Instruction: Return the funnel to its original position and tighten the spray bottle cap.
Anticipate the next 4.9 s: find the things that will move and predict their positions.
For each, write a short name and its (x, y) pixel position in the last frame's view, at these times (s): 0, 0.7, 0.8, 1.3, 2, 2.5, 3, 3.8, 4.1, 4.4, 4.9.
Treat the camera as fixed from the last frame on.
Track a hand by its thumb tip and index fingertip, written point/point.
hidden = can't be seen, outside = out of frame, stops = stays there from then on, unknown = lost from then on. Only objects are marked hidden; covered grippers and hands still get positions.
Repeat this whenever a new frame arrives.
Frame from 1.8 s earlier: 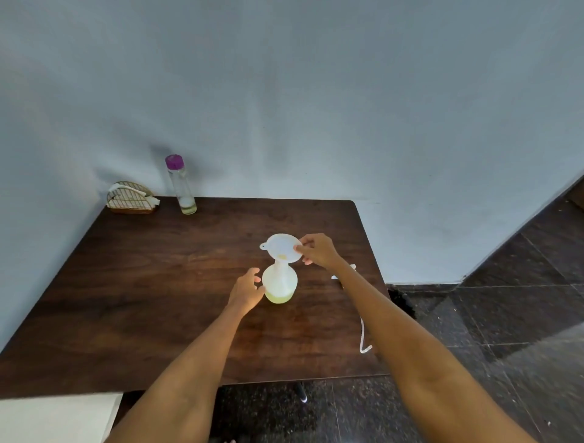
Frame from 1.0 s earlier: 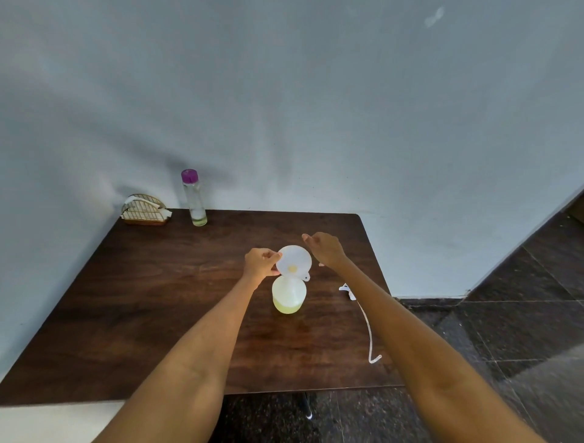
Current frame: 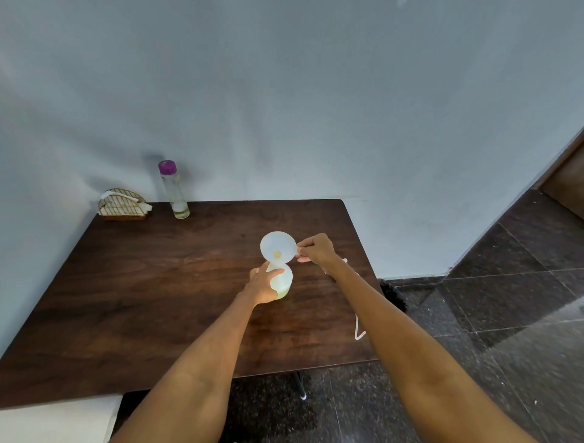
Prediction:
white plastic funnel: (278, 248) (275, 243) (276, 241) (245, 213) (218, 207) (218, 213) stops
translucent spray bottle: (281, 281) (281, 281) (281, 281) (281, 281) (281, 281) (281, 281) (281, 281) (279, 279) (278, 278) (269, 276) (263, 276)
white trigger spray cap with tube: (344, 262) (344, 262) (344, 262) (344, 262) (344, 262) (344, 262) (344, 262) (333, 261) (333, 192) (339, 183) (338, 206)
left hand: (274, 291)/(281, 268) (274, 293)/(280, 267) (272, 293)/(279, 270) (219, 273)/(228, 265) (187, 224)/(191, 214) (203, 228)/(208, 219) (250, 261)/(251, 246) (287, 268)/(275, 264) (284, 268)/(271, 258) (272, 265)/(257, 253) (264, 267)/(251, 257)
right hand: (298, 248)/(296, 246) (296, 243)/(294, 242) (297, 240)/(295, 238) (263, 213)/(263, 211) (233, 235)/(227, 224) (232, 220)/(232, 220) (299, 230)/(301, 235) (337, 272)/(338, 267) (328, 203)/(331, 203) (324, 192)/(331, 186) (324, 210)/(330, 204)

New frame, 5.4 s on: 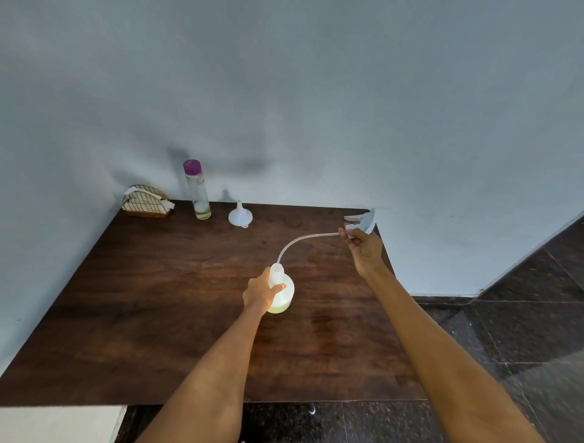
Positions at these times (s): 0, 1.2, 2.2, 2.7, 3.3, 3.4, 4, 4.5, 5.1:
translucent spray bottle: (281, 291) (274, 295) (275, 300) (280, 303) (281, 302) (281, 303) (280, 302) (290, 302) (288, 306)
white trigger spray cap with tube: (362, 224) (279, 256) (279, 259) (280, 260) (283, 261) (283, 261) (284, 262) stops
left hand: (285, 282)/(270, 268) (257, 288)/(249, 299) (278, 285)/(272, 275) (283, 283)/(278, 282) (284, 285)/(274, 275) (285, 284)/(275, 275) (280, 283)/(277, 277) (297, 298)/(286, 280) (293, 288)/(284, 277)
right hand: (345, 231)/(350, 223) (267, 274)/(279, 263) (265, 272)/(284, 257) (273, 274)/(291, 253) (272, 273)/(299, 249) (275, 272)/(298, 250) (277, 274)/(299, 256) (282, 284)/(290, 254) (272, 275)/(290, 256)

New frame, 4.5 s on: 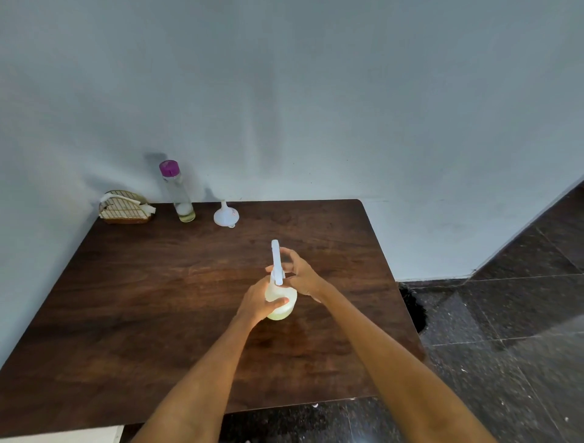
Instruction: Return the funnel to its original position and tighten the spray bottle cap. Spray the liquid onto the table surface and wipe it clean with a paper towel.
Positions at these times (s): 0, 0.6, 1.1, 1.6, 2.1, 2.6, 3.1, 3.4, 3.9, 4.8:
translucent spray bottle: (282, 302) (280, 307) (295, 345) (298, 364) (334, 382) (330, 394) (315, 402) (311, 413) (314, 428) (288, 421)
white trigger spray cap with tube: (276, 261) (277, 260) (261, 283) (253, 305) (294, 311) (289, 318) (281, 322) (282, 331) (285, 338) (253, 342)
left hand: (288, 298)/(277, 279) (284, 288)/(274, 276) (276, 344)/(262, 332) (202, 345)/(202, 340) (220, 349)/(221, 343) (223, 351)/(226, 343) (211, 350)/(214, 342) (213, 356)/(216, 349) (209, 363)/(214, 355) (204, 365)/(208, 358)
right hand: (272, 284)/(279, 253) (260, 276)/(278, 254) (252, 290)/(250, 290) (231, 298)/(246, 312) (275, 306)/(291, 318) (277, 322)/(299, 318) (266, 326)/(293, 324) (274, 349)/(281, 341) (273, 346)/(295, 341) (233, 343)/(246, 352)

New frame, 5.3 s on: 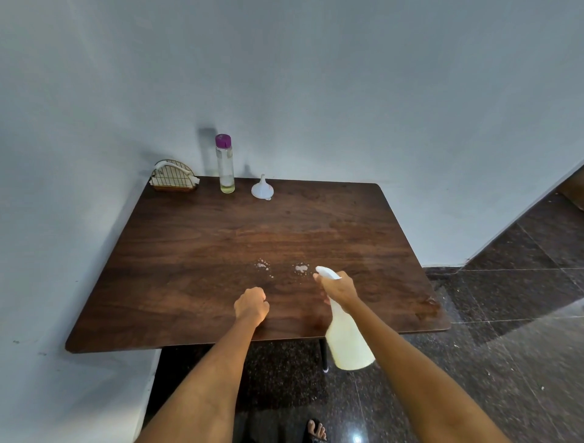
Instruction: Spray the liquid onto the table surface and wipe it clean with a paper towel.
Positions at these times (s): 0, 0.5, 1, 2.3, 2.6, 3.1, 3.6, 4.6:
translucent spray bottle: (348, 340) (341, 330) (325, 292) (319, 183) stops
white trigger spray cap with tube: (327, 273) (307, 269) (318, 230) (327, 151) (322, 153) stops
left hand: (262, 298)/(263, 297) (260, 296)/(261, 294) (254, 282)/(256, 282) (324, 195)/(310, 172) (329, 180)/(308, 174) (319, 184)/(310, 172) (292, 206)/(288, 200) (171, 228)/(154, 218)
right hand: (314, 274)/(324, 284) (296, 277)/(310, 274) (313, 246)/(315, 248) (321, 191)/(324, 176) (323, 190)/(321, 183) (318, 192)/(323, 179) (311, 200)/(316, 198) (164, 162)/(166, 164)

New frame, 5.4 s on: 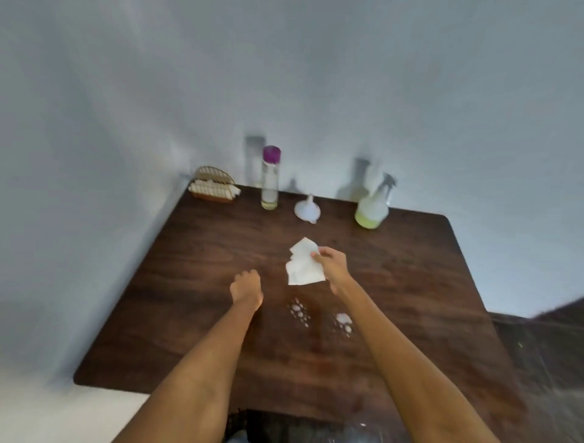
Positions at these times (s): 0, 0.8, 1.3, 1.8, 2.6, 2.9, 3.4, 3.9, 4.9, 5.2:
white paper towel: (304, 263) (278, 313) (348, 309) (334, 298) (351, 291) (377, 293) (329, 295) (243, 318) (317, 349) (373, 359)
left hand: (256, 287)/(253, 275) (230, 332)/(234, 316) (217, 326)/(223, 309) (219, 314)/(224, 295) (231, 316)/(233, 287) (239, 313)/(241, 284) (234, 321)/(235, 288) (201, 339)/(202, 304) (229, 356)/(235, 320) (247, 363)/(255, 328)
right hand: (310, 256)/(309, 254) (276, 335)/(269, 328) (338, 319)/(333, 316) (321, 308)/(323, 313) (339, 304)/(347, 307) (366, 302)/(362, 299) (319, 309)/(325, 307) (240, 336)/(242, 330) (306, 370)/(310, 363) (359, 374)/(355, 369)

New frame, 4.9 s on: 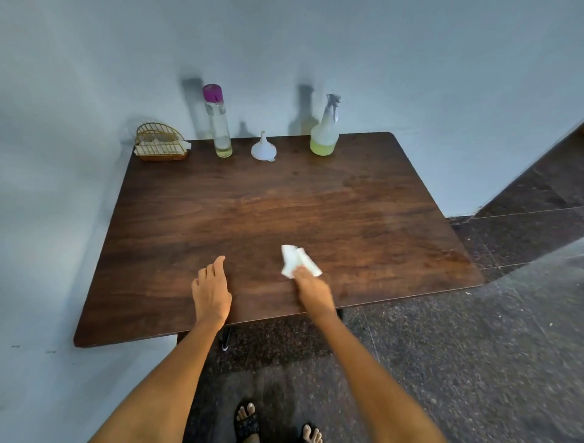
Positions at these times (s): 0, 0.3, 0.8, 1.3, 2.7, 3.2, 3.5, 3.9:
white paper towel: (299, 261) (348, 256) (408, 235) (275, 232) (204, 244) (339, 260) (304, 276) (379, 245)
left hand: (222, 287)/(219, 255) (240, 288)/(239, 258) (262, 281)/(260, 252) (232, 264)/(227, 233) (183, 264)/(171, 241) (226, 291)/(217, 262) (249, 293)/(243, 260) (332, 234)/(334, 206)
right hand: (293, 279)/(296, 275) (339, 270)/(335, 269) (407, 250)/(399, 250) (276, 248)/(276, 243) (199, 268)/(199, 264) (329, 279)/(324, 276) (319, 270)/(309, 265) (391, 234)/(379, 232)

